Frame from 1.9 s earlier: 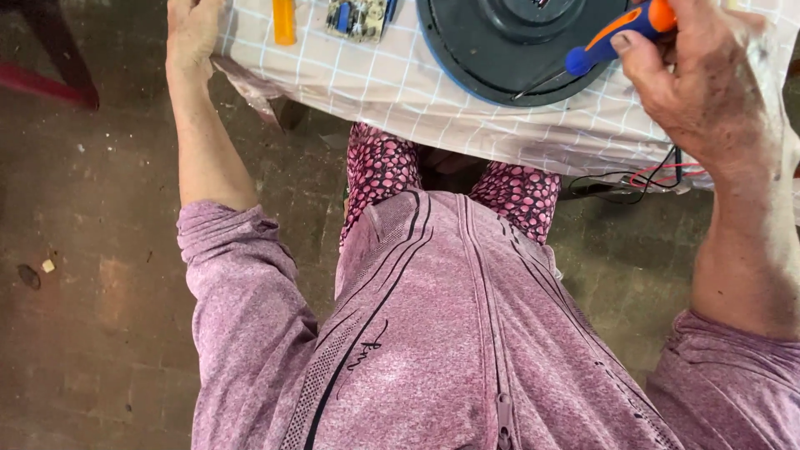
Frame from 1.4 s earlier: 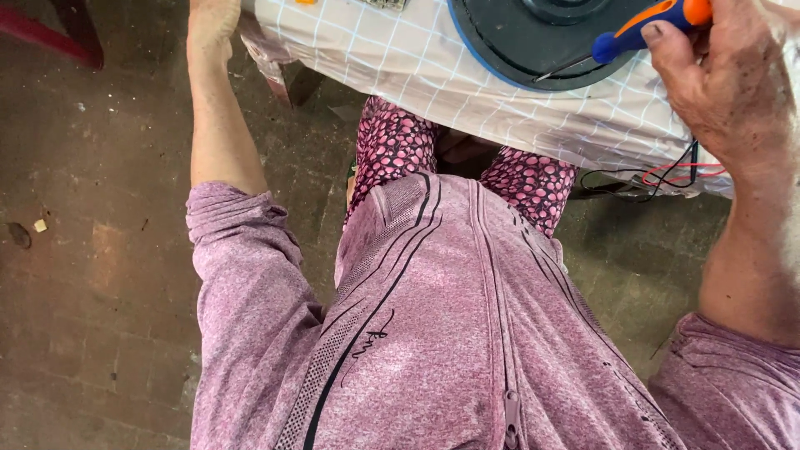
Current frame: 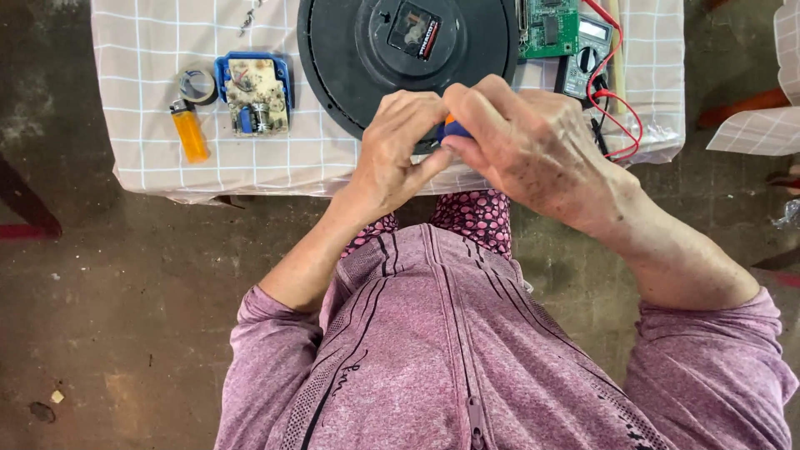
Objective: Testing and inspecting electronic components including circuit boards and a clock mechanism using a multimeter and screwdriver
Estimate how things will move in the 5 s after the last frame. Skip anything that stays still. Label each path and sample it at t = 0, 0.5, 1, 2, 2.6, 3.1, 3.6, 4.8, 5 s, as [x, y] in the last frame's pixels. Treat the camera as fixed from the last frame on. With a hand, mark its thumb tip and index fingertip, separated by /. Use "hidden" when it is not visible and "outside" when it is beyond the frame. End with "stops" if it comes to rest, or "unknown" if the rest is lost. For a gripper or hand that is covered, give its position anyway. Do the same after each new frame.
blue and orange screwdriver: [455, 127] [462, 127] [458, 139] [462, 129] [477, 116] [479, 117] [470, 123] [471, 111] [480, 90]
left hand: [457, 144]/[454, 111] [462, 142]/[460, 111] [464, 156]/[465, 123] [462, 150]/[467, 101] [475, 142]/[489, 94] [486, 146]/[498, 97] [462, 134]/[477, 98] [355, 138]/[324, 111] [364, 126]/[332, 99]
right hand: [449, 132]/[456, 105] [485, 128]/[465, 116] [446, 153]/[469, 120] [465, 150]/[466, 112] [481, 113]/[515, 110] [488, 108]/[522, 112] [498, 133]/[448, 109] [480, 135]/[462, 95] [485, 109]/[474, 73]

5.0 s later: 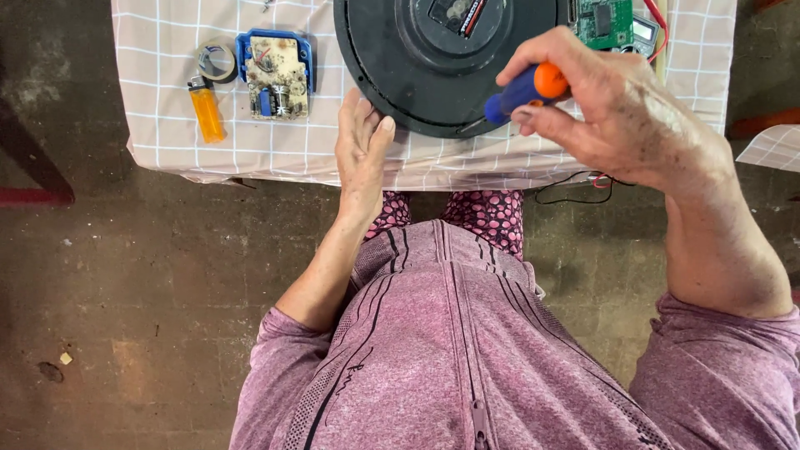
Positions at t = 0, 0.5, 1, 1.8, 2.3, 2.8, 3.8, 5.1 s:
blue and orange screwdriver: [515, 96] [554, 74] [530, 93] [525, 120] [516, 118] [519, 124] [527, 110] [541, 118]
round black wall clock: [452, 27] [458, 22] [457, 23] [469, 10] stops
left hand: [387, 123]/[354, 90] [410, 121]/[369, 80] [407, 117]/[376, 76] [524, 142]/[529, 80] [531, 147]/[525, 100] [521, 144]/[521, 94] [528, 138]/[542, 79] [530, 151]/[543, 102]
right hand: [518, 117]/[511, 79] [570, 86]/[556, 46] [536, 111]/[533, 72] [486, 142]/[541, 97] [501, 135]/[542, 104] [513, 131]/[539, 109] [535, 109]/[549, 96] [524, 141]/[544, 99]

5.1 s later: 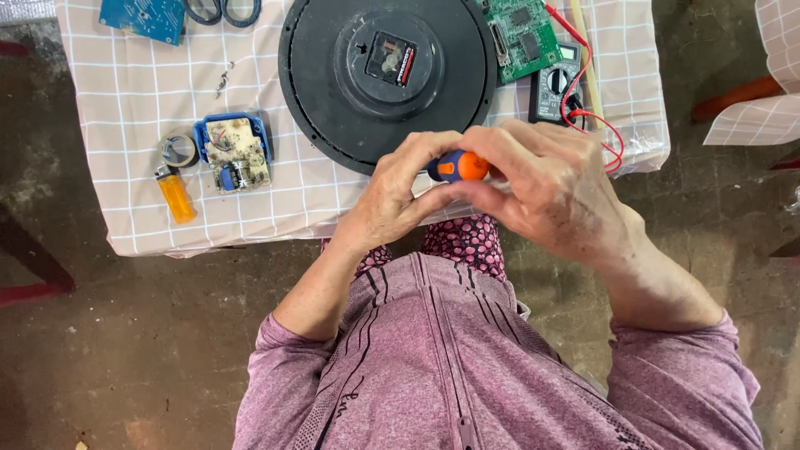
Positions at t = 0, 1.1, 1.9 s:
left hand: [459, 192]/[463, 145] [456, 177]/[459, 131] [458, 175]/[461, 128]
right hand: [442, 189]/[451, 150] [440, 165]/[469, 151] [448, 154]/[466, 144]

